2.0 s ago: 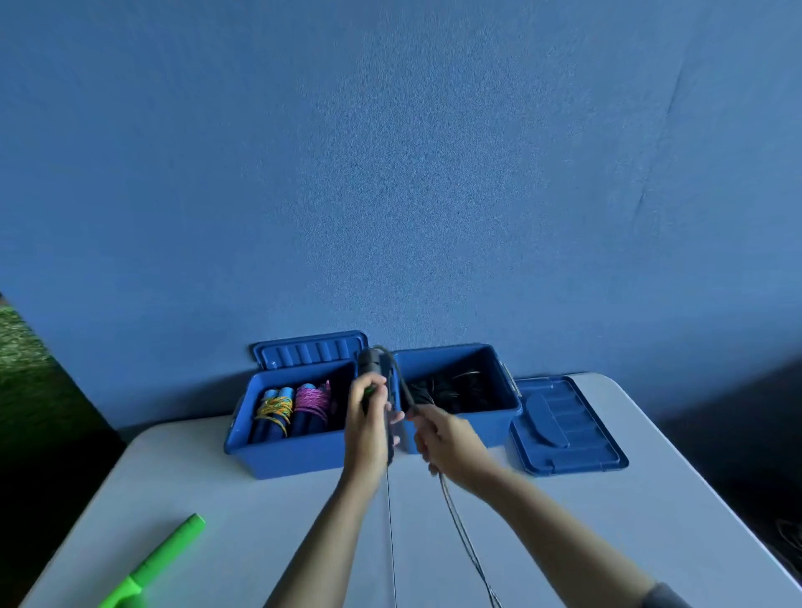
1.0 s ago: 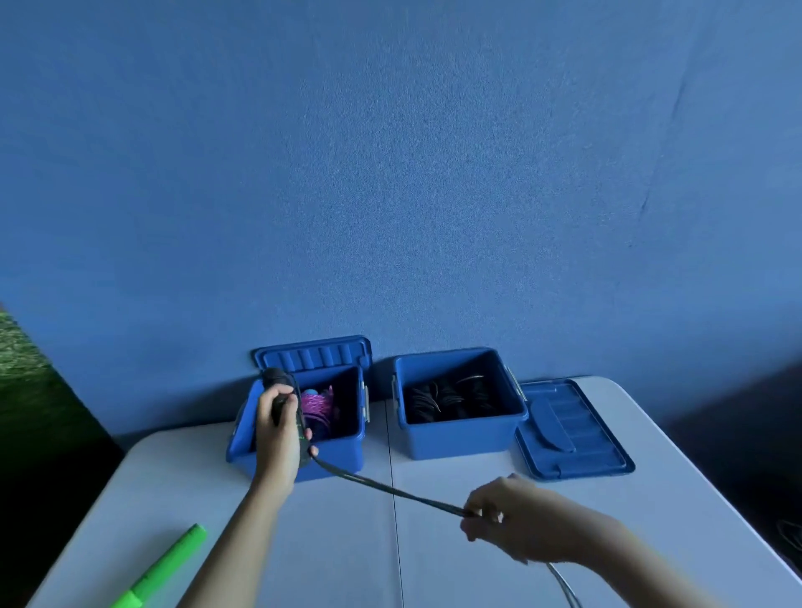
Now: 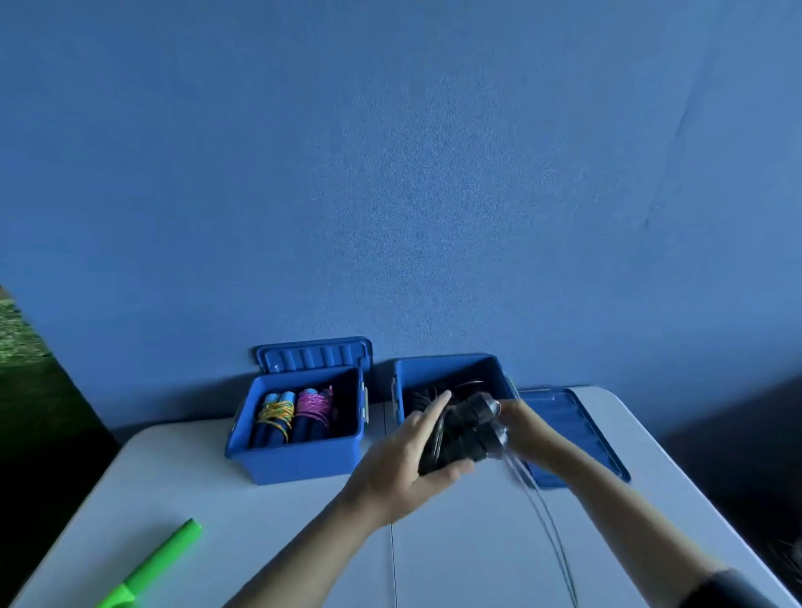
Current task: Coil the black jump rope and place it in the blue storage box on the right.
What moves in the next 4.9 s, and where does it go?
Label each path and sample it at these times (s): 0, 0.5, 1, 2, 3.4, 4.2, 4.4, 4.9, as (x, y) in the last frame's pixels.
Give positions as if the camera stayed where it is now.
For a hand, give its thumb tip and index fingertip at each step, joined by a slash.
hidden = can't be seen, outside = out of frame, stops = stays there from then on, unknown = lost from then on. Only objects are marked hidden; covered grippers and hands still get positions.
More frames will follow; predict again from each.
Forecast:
black jump rope: (451, 440) (361, 369) (431, 492) (409, 441) (399, 423) (447, 487) (428, 441) (375, 436)
left hand: (470, 465)/(450, 389) (355, 352)/(348, 344) (435, 495)/(432, 455) (402, 428)/(402, 417) (387, 418)/(382, 417) (448, 483)/(442, 453) (420, 435)/(414, 429) (373, 422)/(361, 423)
right hand: (492, 439)/(473, 443) (404, 532)/(395, 520) (454, 421)/(449, 431) (401, 496)/(408, 510) (396, 482)/(404, 497) (447, 451)/(439, 451) (448, 463)/(452, 479) (416, 518)/(410, 534)

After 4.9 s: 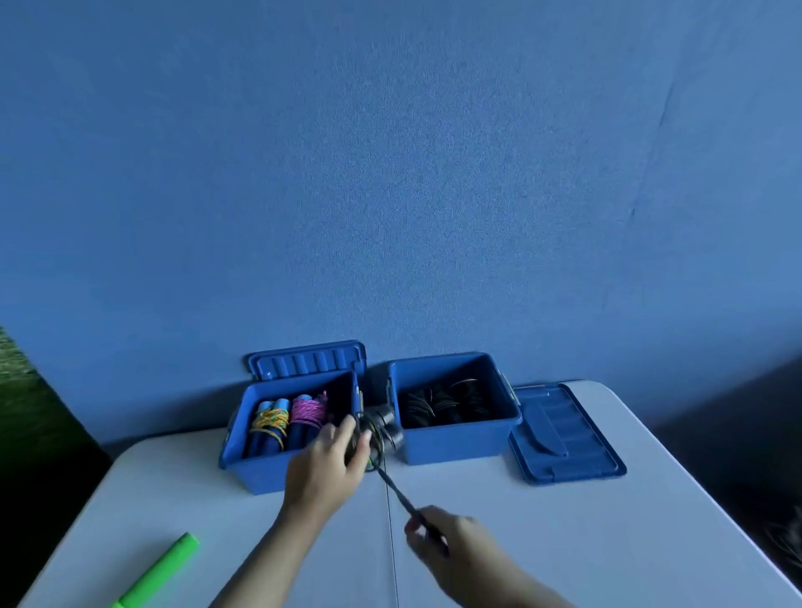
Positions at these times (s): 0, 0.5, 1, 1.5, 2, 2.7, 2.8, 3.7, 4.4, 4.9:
black jump rope: (370, 441) (434, 525) (385, 448) (402, 495) (419, 530) (397, 490) (401, 491) (418, 507) (445, 529) (449, 521)
left hand: (367, 427)/(356, 429) (449, 557)/(433, 475) (400, 462)/(380, 416) (426, 515)/(418, 457) (430, 551)/(424, 491) (409, 499)/(392, 453) (414, 503)/(394, 455) (417, 515)/(415, 465) (434, 528)/(430, 485) (426, 519)/(441, 475)
right hand: (414, 523)/(408, 539) (434, 474)/(432, 476) (427, 522)/(413, 504) (426, 500)/(421, 505) (478, 478)/(430, 457) (425, 542)/(419, 528) (430, 555)/(421, 527) (436, 492)/(434, 515) (480, 483)/(471, 485) (466, 490)/(452, 494)

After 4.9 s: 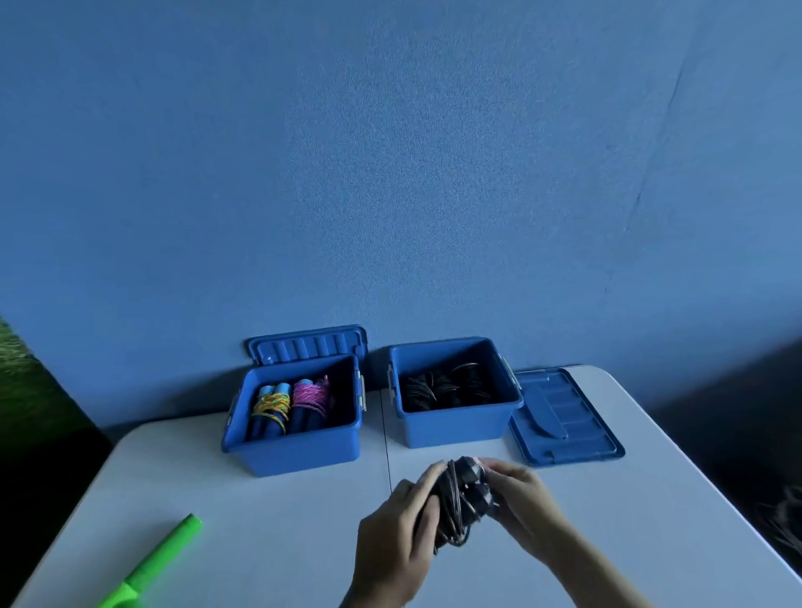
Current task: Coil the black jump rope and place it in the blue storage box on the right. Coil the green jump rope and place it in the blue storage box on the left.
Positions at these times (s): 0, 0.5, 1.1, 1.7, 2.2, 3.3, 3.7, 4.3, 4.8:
black jump rope: (454, 501) (449, 469) (459, 428) (442, 381) stops
green-handled jump rope with blue cord: (150, 565) (150, 565) (150, 565) (150, 565) (150, 565) (150, 565) (150, 565) outside (250, 579)
left hand: (432, 499)/(446, 457) (436, 465)/(437, 438) (449, 430)/(432, 395) (414, 378)/(404, 362) (413, 396)/(407, 386) (350, 497)/(329, 471) (190, 585)/(171, 554) outside/(115, 583) outside
right hand: (471, 472)/(457, 475) (436, 470)/(472, 426) (460, 431)/(461, 397) (443, 365)/(445, 356) (427, 375)/(436, 354) (376, 458)/(381, 434) (239, 559)/(250, 525) outside (221, 591)/(237, 568)

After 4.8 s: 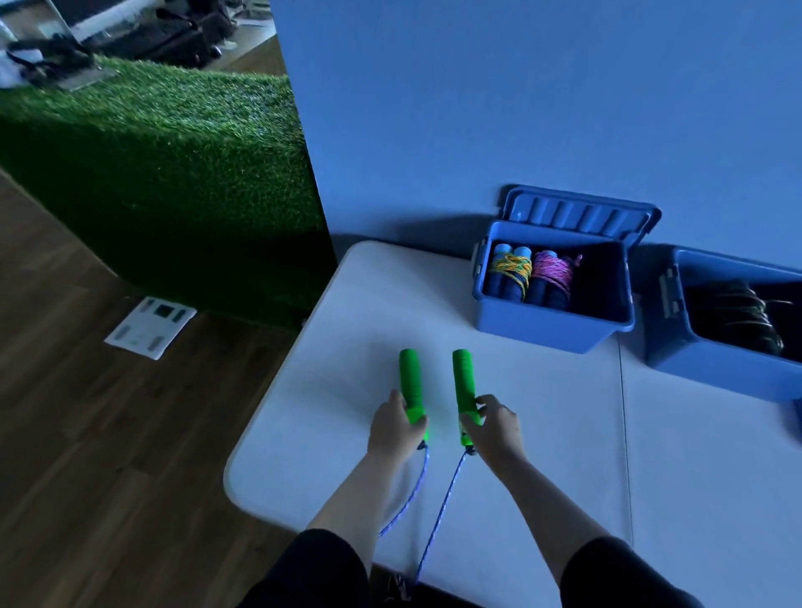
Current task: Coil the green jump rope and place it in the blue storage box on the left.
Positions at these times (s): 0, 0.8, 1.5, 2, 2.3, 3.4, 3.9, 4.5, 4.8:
green-handled jump rope with blue cord: (439, 404) (459, 405) (467, 445) (474, 458) (475, 445) (463, 277) (456, 270) (418, 253) (425, 263)
left hand: (423, 416)/(405, 409) (478, 424)/(448, 382) (466, 478)/(468, 433) (467, 528)/(482, 472) (476, 492)/(504, 470) (498, 306)/(523, 273) (505, 284)/(519, 238) (445, 278)/(472, 235) (459, 283)/(480, 233)
right hand: (467, 420)/(476, 406) (479, 463)/(492, 398) (520, 453)/(515, 456) (519, 443)/(528, 442) (535, 437)/(524, 425) (507, 296)/(500, 311) (482, 363)/(471, 376) (510, 350)/(514, 371) (529, 360)/(523, 372)

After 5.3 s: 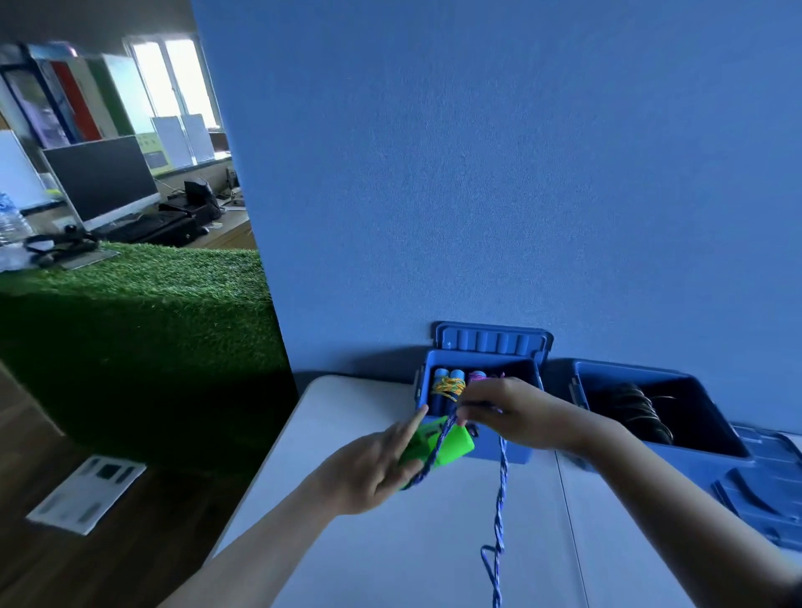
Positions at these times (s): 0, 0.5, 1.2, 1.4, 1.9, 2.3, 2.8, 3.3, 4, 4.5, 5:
green-handled jump rope with blue cord: (429, 449) (436, 423) (437, 490) (436, 477) (386, 415) (437, 512) (440, 487) (390, 408) (436, 485) (405, 436) (422, 455)
left hand: (422, 457)/(425, 399) (437, 446)/(438, 394) (430, 511)/(439, 451) (449, 502)/(462, 447) (393, 426)/(381, 392) (439, 533)/(444, 473) (444, 505)/(455, 446) (400, 413)/(386, 386) (445, 500)/(444, 438) (412, 444)/(395, 413) (432, 463)/(411, 424)
right hand: (458, 410)/(460, 425) (440, 435)/(440, 444) (449, 455)/(451, 457) (457, 438)/(452, 448) (420, 519)/(416, 550) (450, 478)/(455, 476) (445, 451)/(442, 454) (401, 527)/(404, 526) (437, 458)/(439, 461) (439, 501)/(440, 502) (452, 478)/(454, 481)

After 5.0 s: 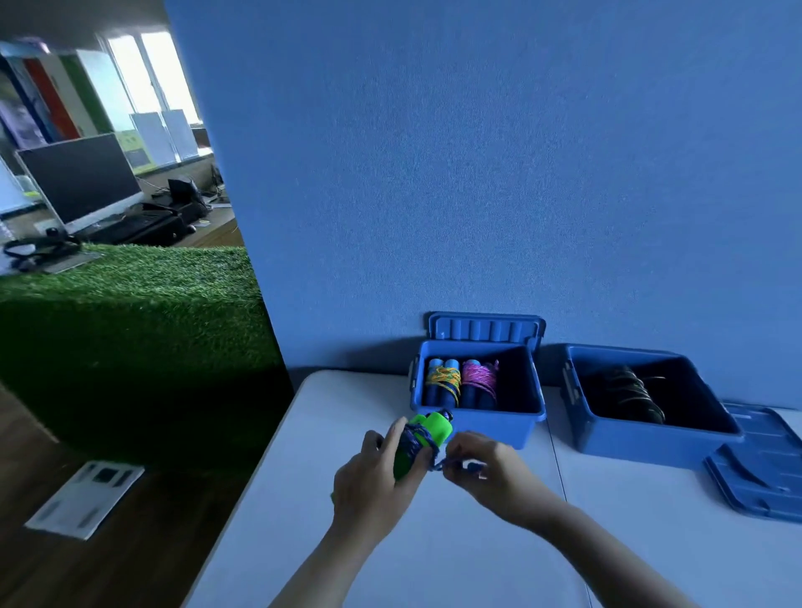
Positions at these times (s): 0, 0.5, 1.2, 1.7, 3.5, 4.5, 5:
green-handled jump rope with blue cord: (417, 445) (427, 458) (424, 448) (441, 467) (459, 464) (469, 444) (467, 459)
left hand: (427, 453)/(406, 414) (439, 452)/(429, 426) (438, 445)/(417, 426) (454, 476)/(442, 442) (457, 475)/(455, 425) (475, 435)/(435, 387) (463, 418)/(461, 422)
right hand: (448, 466)/(450, 469) (464, 450)/(452, 440) (458, 464)/(460, 451) (474, 442)/(467, 439) (487, 438)/(479, 433) (475, 424)/(487, 383) (475, 443)/(480, 397)

